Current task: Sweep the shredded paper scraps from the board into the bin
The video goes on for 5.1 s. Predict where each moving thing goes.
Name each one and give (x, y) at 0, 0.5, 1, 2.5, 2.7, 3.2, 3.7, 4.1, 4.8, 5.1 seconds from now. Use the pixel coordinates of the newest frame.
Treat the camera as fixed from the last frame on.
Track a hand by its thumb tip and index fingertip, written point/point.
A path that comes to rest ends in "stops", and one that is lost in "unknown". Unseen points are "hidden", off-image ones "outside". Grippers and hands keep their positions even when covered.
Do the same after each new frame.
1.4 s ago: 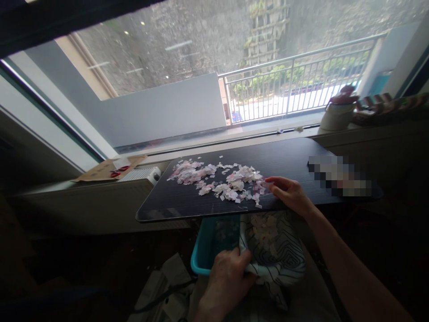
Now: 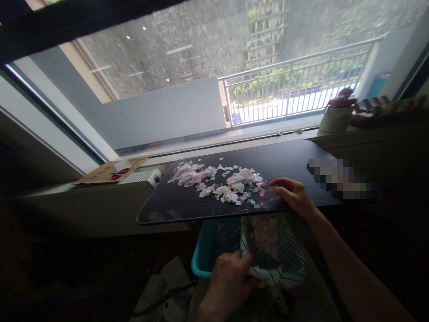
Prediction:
teal plastic bin with patterned cloth liner: (247, 252) (264, 256) (265, 257) (244, 256) (245, 257) (246, 258) (248, 259) (247, 257) (249, 253) (251, 253)
translucent pink protractor: (267, 192) (261, 195) (262, 192) (257, 186) (255, 188) (251, 193) (249, 197) (244, 194) (241, 216) (256, 199)
left hand: (252, 278)/(250, 270) (273, 291)/(265, 280) (274, 290)/(266, 279) (250, 287)/(245, 279) (250, 291)/(247, 282) (249, 291)/(247, 282) (253, 294)/(249, 281) (257, 298)/(251, 280) (263, 288)/(255, 273) (261, 290)/(254, 274)
right hand: (274, 188)/(270, 186) (268, 191)/(264, 189) (267, 192)/(262, 188) (262, 185)/(260, 184) (261, 188)/(258, 186) (257, 196)/(253, 192) (257, 198)/(254, 195) (249, 194)/(247, 190) (252, 216)/(250, 211) (261, 205)/(261, 199)

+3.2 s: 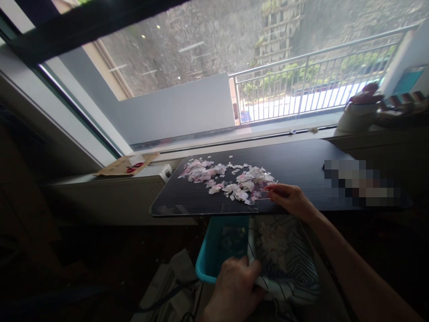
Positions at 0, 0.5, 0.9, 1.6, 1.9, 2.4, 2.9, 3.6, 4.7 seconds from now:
teal plastic bin with patterned cloth liner: (255, 256) (256, 257) (256, 255) (258, 252) (260, 251) (259, 251) (258, 252) (258, 251) (242, 251)
translucent pink protractor: (262, 191) (260, 195) (254, 193) (251, 214) (266, 198) (262, 200) (264, 201) (264, 194) (263, 206)
left hand: (257, 289)/(255, 280) (262, 292)/(257, 279) (265, 296)/(260, 278) (272, 287)/(264, 271) (270, 289)/(262, 273) (272, 288)/(263, 273) (270, 290)/(262, 274) (266, 288)/(261, 273) (246, 282)/(243, 273)
right hand: (268, 195)/(264, 191) (268, 197)/(265, 194) (260, 192)/(258, 188) (263, 215)/(261, 209) (273, 205)/(272, 199) (269, 205)/(269, 198) (268, 207)/(267, 202) (270, 201)/(269, 195) (275, 211)/(272, 207)

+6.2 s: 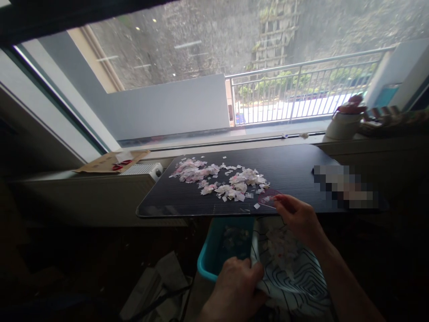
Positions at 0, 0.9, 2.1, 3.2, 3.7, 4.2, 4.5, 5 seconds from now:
teal plastic bin with patterned cloth liner: (259, 259) (267, 260) (282, 256) (272, 259) (280, 257) (282, 256) (269, 257) (246, 259)
translucent pink protractor: (270, 199) (276, 199) (267, 205) (268, 195) (268, 203) (267, 204) (275, 189) (274, 185)
left hand: (261, 295)/(257, 282) (271, 293)/(265, 281) (291, 285)/(281, 272) (277, 299)/(269, 285) (286, 298)/(277, 283) (290, 298)/(279, 282) (272, 288)/(264, 275) (246, 293)/(246, 286)
right hand: (274, 203)/(271, 200) (282, 204)/(279, 200) (275, 207)/(271, 206) (275, 198)/(272, 197) (273, 201)/(272, 203) (273, 209)/(271, 211) (280, 194)/(277, 190) (277, 191)/(275, 187)

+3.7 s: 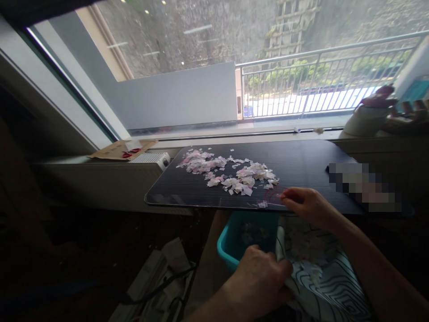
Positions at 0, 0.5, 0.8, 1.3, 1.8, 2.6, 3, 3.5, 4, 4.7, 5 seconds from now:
teal plastic bin with patterned cloth liner: (286, 254) (288, 253) (274, 253) (250, 252) (250, 252) (247, 247) (246, 245) (243, 244) (256, 251) (272, 251) (273, 250)
translucent pink protractor: (276, 199) (275, 200) (285, 185) (283, 181) (287, 189) (279, 189) (278, 193) (274, 197) (267, 189) (258, 200) (253, 201)
left hand: (290, 294)/(280, 278) (294, 295)/(283, 278) (275, 283)/(268, 270) (248, 284)/(248, 277) (247, 284)/(248, 278) (246, 274)/(246, 267) (245, 272)/(245, 266) (243, 271)/(241, 265) (257, 278)/(252, 268) (276, 287)/(268, 272) (277, 284)/(269, 267)
right hand: (281, 197)/(280, 199) (281, 205)/(279, 207) (290, 191)/(286, 186) (287, 188)/(284, 183) (292, 193)/(288, 189) (287, 195)/(282, 192) (284, 197)/(279, 195) (284, 202)/(278, 200) (276, 195)/(271, 192) (268, 201)/(263, 198) (261, 205)/(256, 201)

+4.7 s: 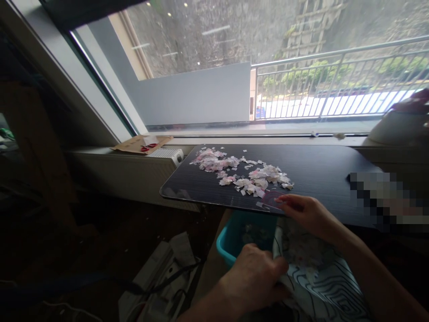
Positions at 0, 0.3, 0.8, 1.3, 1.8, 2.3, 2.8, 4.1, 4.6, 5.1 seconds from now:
teal plastic bin with patterned cloth liner: (283, 256) (284, 255) (255, 252) (253, 253) (252, 253) (252, 252) (252, 252) (271, 253) (294, 260) (303, 263)
translucent pink protractor: (271, 202) (266, 203) (298, 176) (296, 188) (308, 188) (297, 191) (298, 196) (296, 200) (309, 192) (303, 197)
left hand: (286, 293)/(278, 276) (287, 290)/(279, 272) (254, 281)/(251, 274) (249, 284)/(249, 278) (249, 283)/(249, 276) (249, 281)/(250, 275) (248, 281)/(250, 275) (269, 281)/(267, 272) (295, 293)/(288, 277) (306, 297)/(297, 279)
right hand: (281, 205)/(276, 201) (275, 207)/(269, 203) (303, 181)/(301, 180) (302, 191)/(297, 190) (314, 193)/(310, 192) (302, 196)/(298, 195) (307, 200)/(301, 200) (306, 204)/(301, 205) (315, 197)/(311, 197) (312, 202)/(308, 201)

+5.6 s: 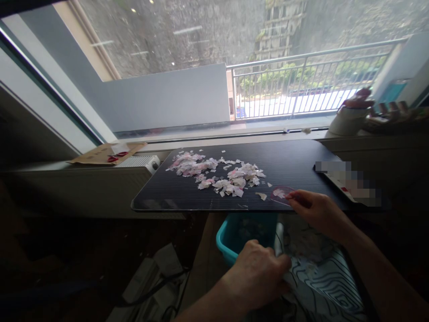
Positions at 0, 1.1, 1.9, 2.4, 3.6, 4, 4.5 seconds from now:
teal plastic bin with patterned cloth liner: (284, 254) (277, 255) stops
translucent pink protractor: (282, 195) (272, 188) (272, 190) (279, 181) (266, 187) (267, 186) (270, 188)
left hand: (287, 289)/(279, 273) (280, 284)/(273, 269) (277, 284)/(271, 269) stops
right hand: (290, 200)/(287, 200) (278, 193)/(276, 193) (280, 193)/(278, 195) (285, 185)/(283, 184) (267, 190)/(267, 194) (267, 188)/(263, 186) (267, 191)/(267, 192)

